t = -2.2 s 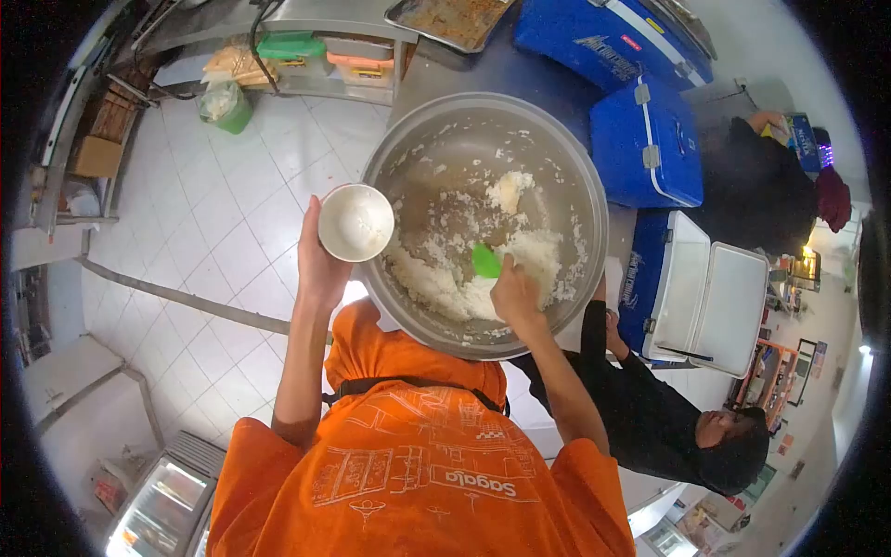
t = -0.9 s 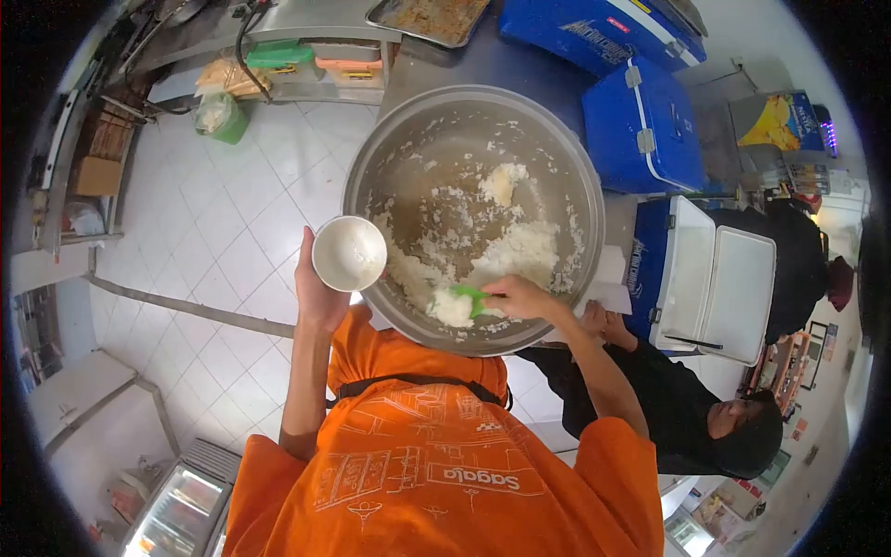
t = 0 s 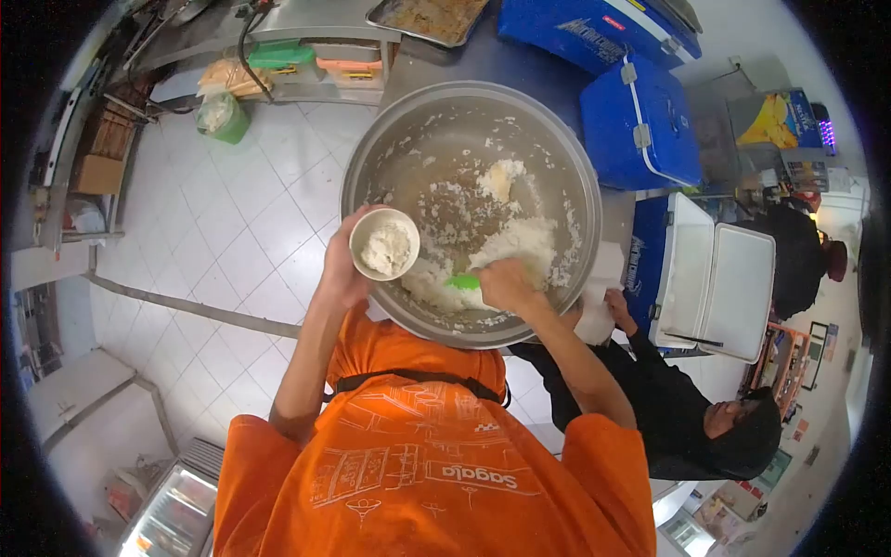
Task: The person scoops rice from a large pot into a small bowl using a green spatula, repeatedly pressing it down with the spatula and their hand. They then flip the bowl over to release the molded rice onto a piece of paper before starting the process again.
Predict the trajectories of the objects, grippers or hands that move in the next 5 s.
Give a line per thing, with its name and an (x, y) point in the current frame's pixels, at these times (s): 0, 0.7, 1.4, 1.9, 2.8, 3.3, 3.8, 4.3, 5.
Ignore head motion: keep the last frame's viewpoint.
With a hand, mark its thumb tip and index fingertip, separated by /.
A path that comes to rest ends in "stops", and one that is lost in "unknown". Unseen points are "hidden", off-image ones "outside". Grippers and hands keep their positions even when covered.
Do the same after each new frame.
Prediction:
small white bowl: (384, 245) (343, 253) (371, 250) (444, 218) (357, 219) (352, 221) (439, 222) (437, 213) (402, 206)
green rice spatula: (466, 281) (452, 277) (468, 288) (458, 206) (513, 256) (481, 303) (452, 215) (505, 211) (471, 266)
left hand: (362, 208)/(390, 208) (311, 221)/(341, 214) (337, 212)/(370, 210) (422, 182)/(452, 182) (327, 189)/(355, 180) (325, 193)/(347, 182) (418, 181)/(448, 188) (418, 193)/(446, 189) (387, 187)/(413, 177)
right hand: (484, 281)/(480, 278) (471, 278)/(467, 279) (485, 292)/(477, 291) (494, 243)/(488, 216) (532, 257)/(531, 254) (502, 293)/(493, 290) (477, 258)/(482, 216) (524, 243)/(538, 193) (472, 267)/(464, 248)

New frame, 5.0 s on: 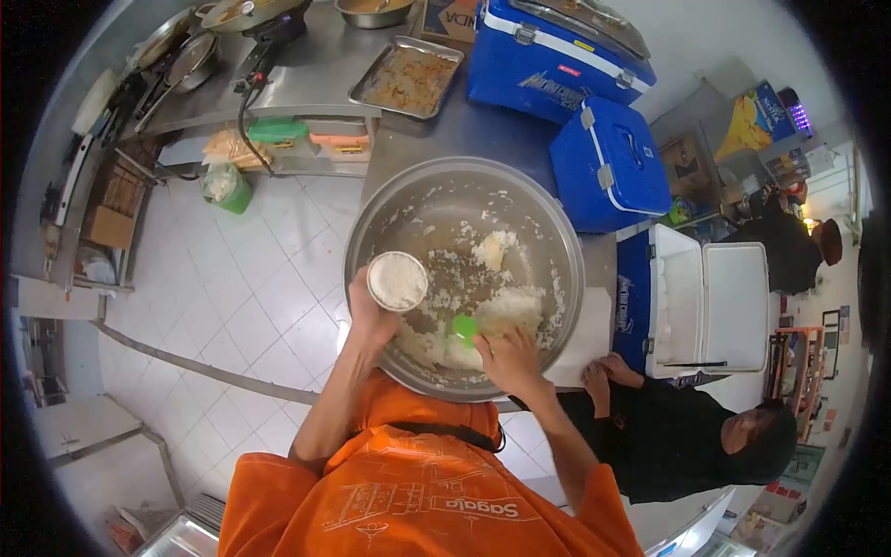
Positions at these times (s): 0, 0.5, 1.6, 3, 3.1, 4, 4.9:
small white bowl: (397, 281) (603, 336) (431, 329) (326, 323) (328, 323) (424, 300) (407, 298)
green rice spatula: (466, 330) (491, 288) (491, 288) (428, 320) (464, 252) (457, 286) (511, 333)
left hand: (382, 265)/(405, 254) (337, 294)/(332, 280) (372, 295)/(401, 291) (286, 301)/(318, 291) (288, 301)/(320, 291) (393, 271)/(421, 271) (380, 263)/(405, 264)
right hand: (462, 331)/(456, 315) (620, 333)/(606, 312) (471, 297)/(468, 280) (464, 291)/(458, 286) (487, 265)/(481, 258) (490, 306)/(488, 284) (534, 328)/(523, 322)

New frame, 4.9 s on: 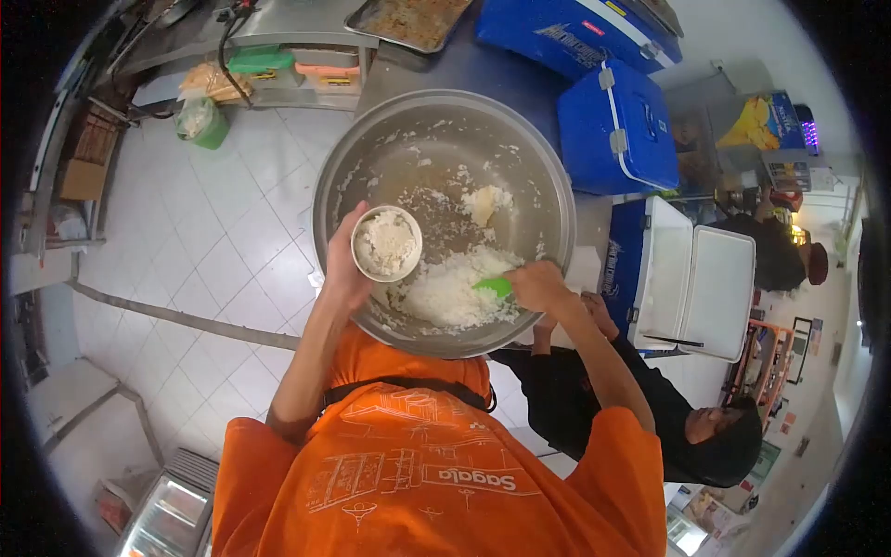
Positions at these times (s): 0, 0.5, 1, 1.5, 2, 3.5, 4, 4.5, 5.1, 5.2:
small white bowl: (386, 244) (384, 243) (379, 244) (435, 233) (422, 233) (400, 243) (417, 236) (394, 233) (571, 301) (590, 300)
green rice spatula: (494, 287) (469, 303) (473, 303) (436, 229) (449, 250) (468, 257) (436, 219) (443, 228) (415, 245) (415, 245)
left hand: (358, 203)/(386, 205) (353, 205)/(383, 207) (350, 205)/(380, 207) (421, 204)/(445, 203) (411, 197)/(435, 201) (381, 207)/(411, 208) (406, 204)/(433, 201) (376, 206)/(406, 201) (276, 173)/(267, 161) (277, 171)/(280, 169)
right hand: (519, 284)/(508, 276) (492, 297)/(475, 293) (490, 302)/(476, 294) (467, 271)/(471, 233) (471, 273)/(473, 277) (486, 288)/(479, 269) (460, 266)/(461, 257) (468, 267)/(467, 264) (581, 300)/(575, 276) (589, 298)/(598, 285)

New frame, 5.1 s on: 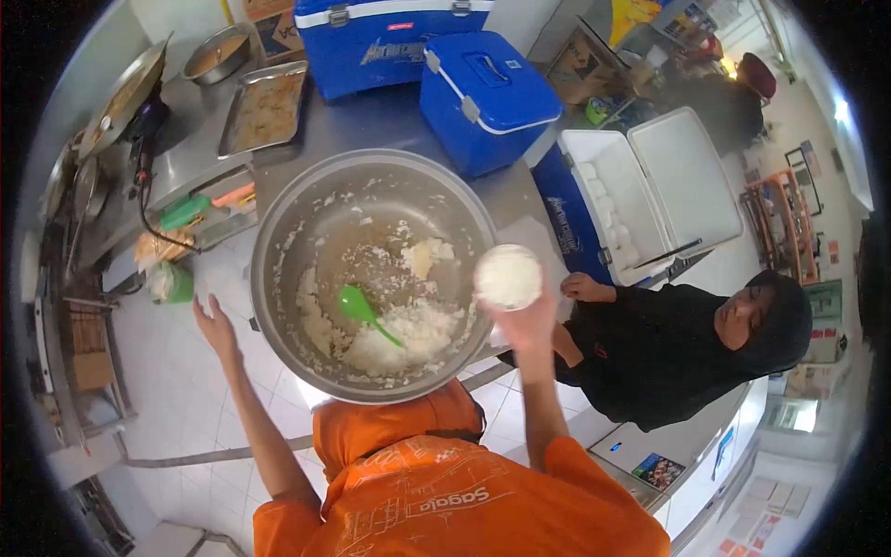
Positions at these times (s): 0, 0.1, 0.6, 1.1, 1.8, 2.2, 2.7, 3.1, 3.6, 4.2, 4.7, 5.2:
small white bowl: (508, 277) (541, 269) (563, 258) (441, 264) (225, 376) (227, 376) (252, 354) (265, 363) (255, 383) (243, 376) (248, 367) (252, 358)
green rice spatula: (361, 308) (361, 308) (361, 308) (361, 308) (339, 290) (320, 315) (406, 327) (344, 280) (347, 326) (340, 325) (351, 325) (365, 354)
left hand: (213, 290)/(206, 284) (218, 290)/(225, 289) (230, 290)/(241, 311) (231, 314)/(244, 316) (191, 373)/(213, 348) (192, 374)/(213, 351) (212, 343)/(237, 323) (223, 352)/(248, 336) (211, 373)/(232, 350) (205, 370)/(227, 350) (207, 363)/(231, 343) (213, 347)/(237, 329)
right hand: (516, 270)/(501, 252) (536, 267)/(542, 252) (572, 247)/(578, 245) (455, 247)/(436, 241) (359, 291)/(363, 286) (325, 294)/(321, 295) (411, 316)/(427, 313) (378, 263)/(364, 259) (372, 306)/(348, 302) (362, 303)/(336, 301) (369, 303)/(352, 301) (382, 345)/(376, 341)

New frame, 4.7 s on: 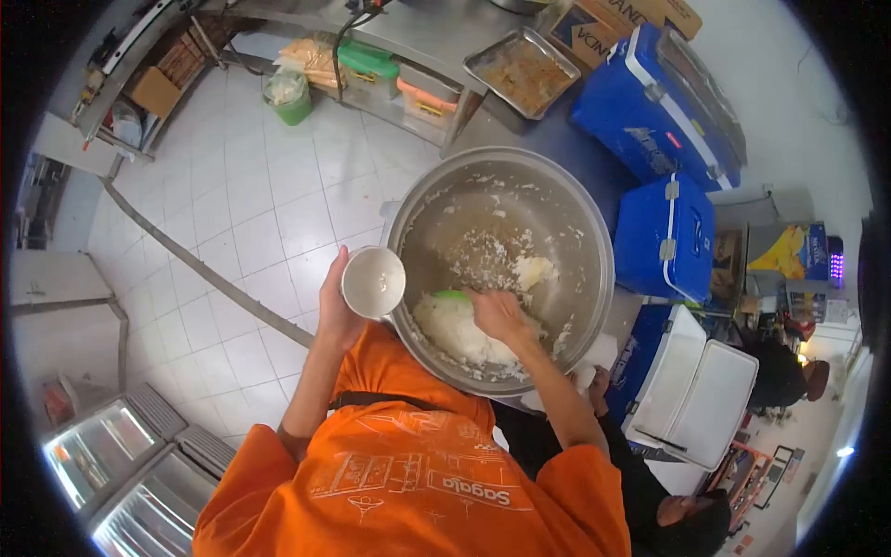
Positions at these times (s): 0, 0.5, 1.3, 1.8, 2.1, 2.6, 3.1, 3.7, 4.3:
small white bowl: (373, 281) (389, 282) (478, 289) (456, 258) (457, 270) (453, 296) (476, 271) (414, 265) (433, 279)
green rice spatula: (452, 297) (445, 327) (533, 288) (504, 324) (493, 333) (505, 346) (519, 289) (462, 317) (504, 349)
left hand: (337, 246)/(372, 247) (361, 244)/(392, 245) (471, 257)/(486, 260) (467, 248)/(465, 240) (463, 255)/(462, 251) (453, 260)/(463, 267) (475, 244)/(498, 253) (399, 228)/(421, 233) (426, 238)/(445, 247)
right hand: (482, 295)/(470, 282) (466, 334)/(461, 325) (549, 320)/(551, 296) (528, 331)/(523, 327) (516, 339)/(507, 331) (519, 353)/(511, 347) (536, 323)/(536, 299) (494, 324)/(479, 308) (519, 353)/(506, 337)

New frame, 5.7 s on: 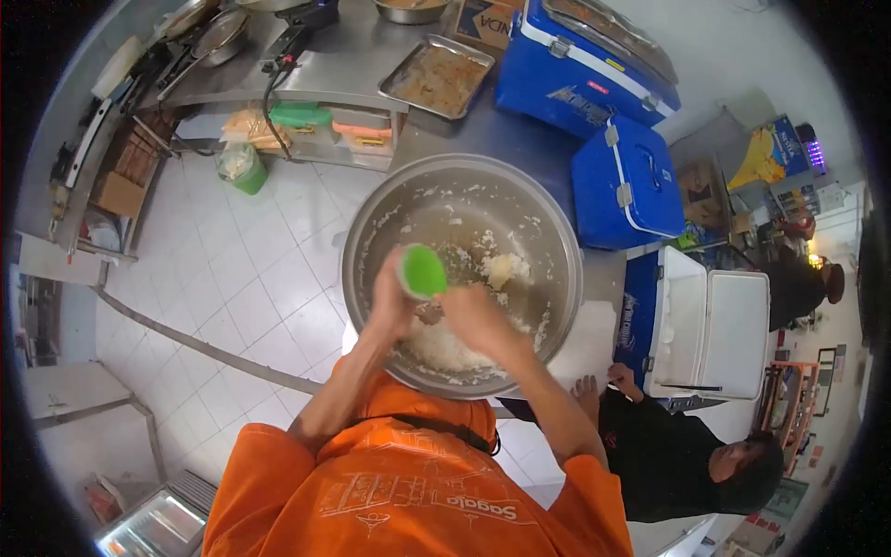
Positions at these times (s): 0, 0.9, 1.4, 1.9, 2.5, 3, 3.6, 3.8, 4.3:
small white bowl: (416, 272) (380, 291) (391, 294) (383, 302) (429, 279) (405, 275) (592, 353) (600, 348) (638, 349)
green rice spatula: (425, 272) (467, 320) (441, 316) (464, 353) (462, 286) (496, 301) (513, 316) stops
left hand: (397, 245)/(418, 242) (354, 261)/(378, 258) (367, 261)/(391, 260) (356, 269)/(380, 268) (420, 250)/(448, 253) (389, 256)/(413, 249) (448, 311)/(455, 303) (460, 322)/(461, 316) (638, 501)/(635, 492)
right hand: (447, 299)/(449, 304) (489, 322)/(482, 317) (470, 310)/(460, 301) (485, 352)/(477, 346) (472, 316)/(478, 298) (503, 314)/(506, 313) (610, 351)/(600, 333) (599, 343)/(611, 335) (629, 345)/(639, 331)

